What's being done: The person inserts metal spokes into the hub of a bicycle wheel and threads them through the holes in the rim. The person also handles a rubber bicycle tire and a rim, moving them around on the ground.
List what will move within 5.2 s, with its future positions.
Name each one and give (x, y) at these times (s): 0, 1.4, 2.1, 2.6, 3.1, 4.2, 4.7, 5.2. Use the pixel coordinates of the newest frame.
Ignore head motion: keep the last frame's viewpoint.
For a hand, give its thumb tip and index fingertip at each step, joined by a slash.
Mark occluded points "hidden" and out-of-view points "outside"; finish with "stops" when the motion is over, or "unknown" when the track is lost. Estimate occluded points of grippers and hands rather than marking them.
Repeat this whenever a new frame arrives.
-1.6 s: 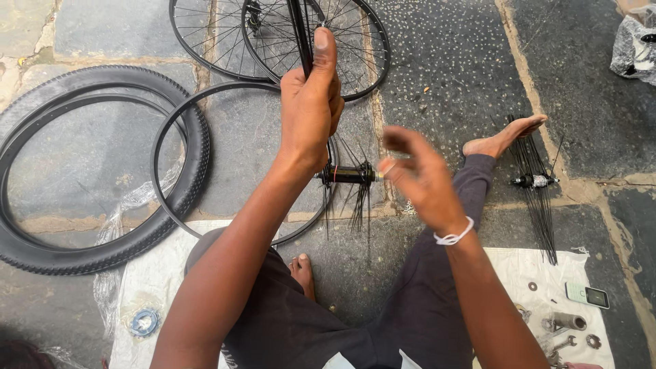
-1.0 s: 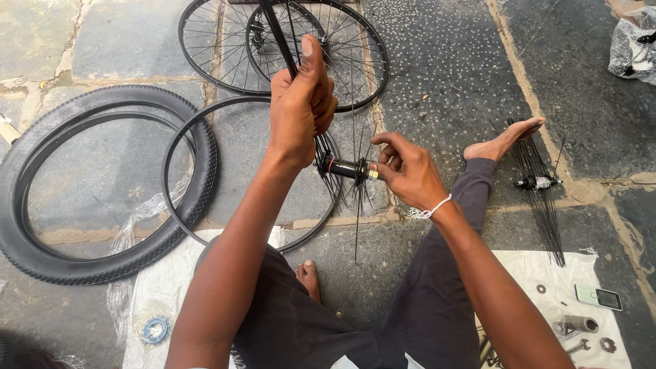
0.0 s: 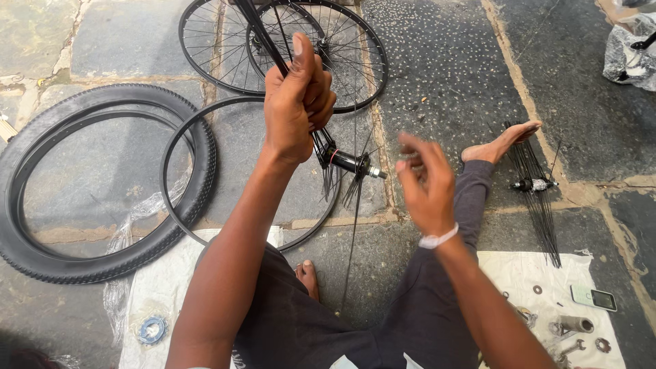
black wheel hub with spokes and red ring: (347, 162) (353, 176) (362, 184) (373, 197) (381, 190) (432, 183) (431, 184) (419, 197)
black bicycle rim with yellow label: (251, 175) (251, 175) (251, 175) (251, 175) (251, 175) (234, 166) (291, 135) (297, 132)
left hand: (294, 48)/(300, 100) (358, 70)/(387, 100) (358, 71)/(375, 93) (382, 119)/(352, 111) (390, 149)/(377, 151) (148, 162)/(161, 175) (269, 72)/(281, 89) (317, 117)/(307, 122)
right hand: (390, 172)/(386, 157) (374, 137)/(356, 156) (389, 135)/(374, 170) (423, 132)/(399, 163) (436, 127)/(411, 158) (513, 123)/(480, 150) (495, 123)/(527, 122) (476, 141)/(534, 130)

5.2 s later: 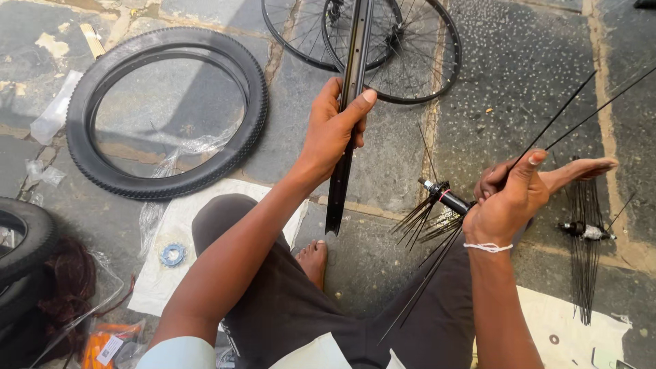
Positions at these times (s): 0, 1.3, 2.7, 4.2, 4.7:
black wheel hub with spokes and red ring: (454, 203) (462, 203) (420, 207) (399, 221) (388, 220)
black bicycle rim with yellow label: (348, 108) (354, 125) (360, 130) (361, 153) (353, 153)
left hand: (372, 94)/(362, 97) (400, 104)/(378, 97) (394, 124)/(378, 134) (387, 145)/(371, 131) (376, 143)/(364, 122)
right hand: (536, 159)/(607, 165) (553, 155)/(597, 164) (474, 159)/(451, 181) (420, 162)/(410, 190) (398, 160)/(396, 191)

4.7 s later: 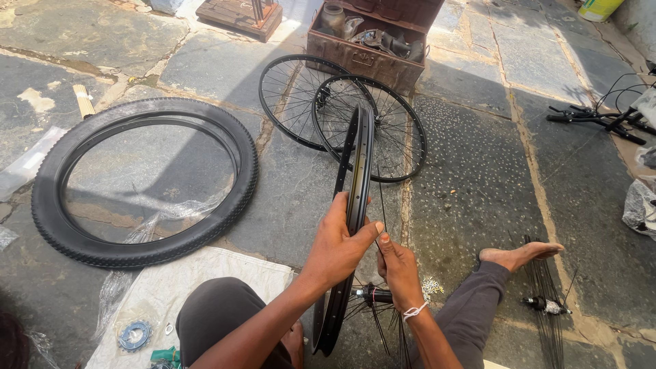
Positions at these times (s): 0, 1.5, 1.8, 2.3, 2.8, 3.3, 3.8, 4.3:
black wheel hub with spokes and red ring: (379, 295) (385, 265) (422, 243) (431, 222) (427, 232) hidden hidden hidden
black bicycle rim with yellow label: (345, 228) (374, 233) (406, 218) (418, 203) (416, 219) (398, 254) (395, 260) (396, 262)
small silver spoke nipple: hidden hidden hidden hidden (449, 286) (477, 183) (475, 157) (474, 155)
left hand: (378, 224)/(366, 203) (393, 232)/(399, 245) (412, 227)/(405, 259) (424, 220)/(406, 261) (431, 232)/(428, 252) (441, 247)/(434, 254) (446, 247)/(434, 261) (454, 247)/(441, 265)
right hand: (388, 237)/(385, 266) (441, 231)/(432, 233) (439, 310)/(447, 305) (431, 305)/(438, 301) (452, 283)/(447, 283) (488, 187)/(478, 183) (492, 152)/(484, 150) (486, 160)/(479, 154)

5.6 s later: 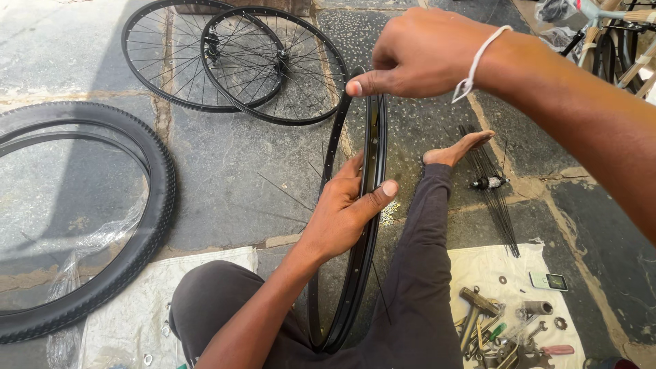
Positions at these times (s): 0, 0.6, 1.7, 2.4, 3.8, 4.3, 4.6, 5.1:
small silver spoke nipple: hidden hidden hidden hidden hidden (396, 147) (394, 165) (390, 165)
left hand: (392, 185)/(381, 209) (394, 189)/(383, 211) (393, 189)/(379, 213) (392, 188)/(380, 212) (393, 161)/(387, 178) (400, 158)/(394, 177) stops
right hand: (363, 90)/(403, 89) (364, 87)/(400, 87) (362, 91)/(395, 91) (367, 101)/(395, 93) (405, 136)/(391, 134) (406, 153)/(383, 140) (405, 166)/(422, 140) (383, 175)/(404, 145)

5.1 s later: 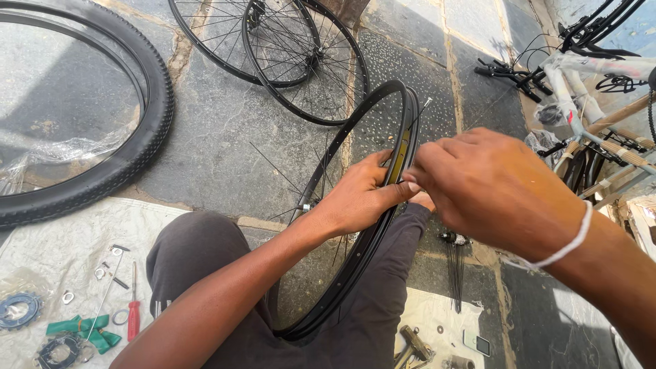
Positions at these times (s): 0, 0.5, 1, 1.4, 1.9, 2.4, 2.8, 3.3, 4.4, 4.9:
black wheel hub with spokes and red ring: (312, 206) (311, 207) (308, 207) (319, 202) (330, 198) (335, 177) (334, 177) (347, 179) (348, 187) (344, 191)
black bicycle rim with yellow label: (348, 210) (347, 209) (346, 208) (342, 205) (357, 190) (358, 173) (355, 168) (366, 175) (359, 179) (362, 179)
small silver spoke nipple: (427, 101) (427, 101) (425, 100) (404, 97) (401, 103) hidden hidden hidden hidden hidden
small silver spoke nipple: (414, 186) (415, 184) (419, 177) (390, 163) (360, 148) (375, 117) (369, 107) (383, 123) (381, 124) (385, 119)
left hand: (412, 188)/(398, 199) (410, 189)/(397, 200) (412, 186)/(397, 198) (370, 180)/(367, 194) (388, 157)/(374, 145) (341, 220)/(328, 194) (342, 212)/(329, 188) (357, 223)/(354, 188) (350, 223)/(349, 188) (352, 222)/(349, 186)
right hand: (407, 192)/(434, 173) (400, 190)/(424, 167) (419, 189)/(432, 165) (387, 178)/(402, 159) (307, 231)/(318, 218) (300, 200)/(304, 200) (313, 198)/(311, 202) (329, 187)/(314, 177) (324, 207)/(309, 205) (321, 212)/(307, 216)

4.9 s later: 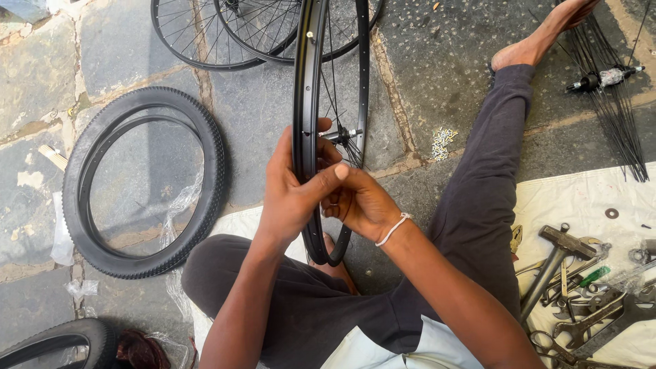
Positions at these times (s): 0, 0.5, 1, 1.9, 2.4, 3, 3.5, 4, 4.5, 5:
black wheel hub with spokes and red ring: (334, 136) (348, 146) (340, 145) (339, 140) (308, 158) (319, 156) (322, 155) (327, 148) (335, 145) (334, 146)
black bicycle rim with yellow label: (331, 118) (324, 127) (314, 119) (328, 102) (336, 121) (334, 124) (336, 123) (340, 114) stops
small silver spoke nipple: (310, 35) (302, 41) (282, 83) (320, 60) (340, 13) (348, 4) outside outside outside outside
small silver spoke nipple: hidden hidden hidden (444, 143) (326, 104) (344, 98) (363, 90) (346, 81) (345, 63) hidden
left hand: (341, 170)/(326, 132) (338, 183)/(320, 161) (329, 212)/(308, 206) (351, 193)/(334, 178) (375, 148)/(361, 120) (381, 139)/(368, 109) (383, 139)/(374, 107) (388, 117)/(371, 92) (398, 115)/(384, 87) (398, 113)/(380, 85)
right hand: (333, 166)/(323, 176) (447, 168)/(456, 164) (448, 141)/(456, 130) (443, 141)/(442, 135) (335, 101)/(317, 92) (357, 95)/(324, 92) (370, 100)/(366, 80) (334, 90)/(366, 57) (333, 81)/(374, 47) (321, 93)/(345, 56)

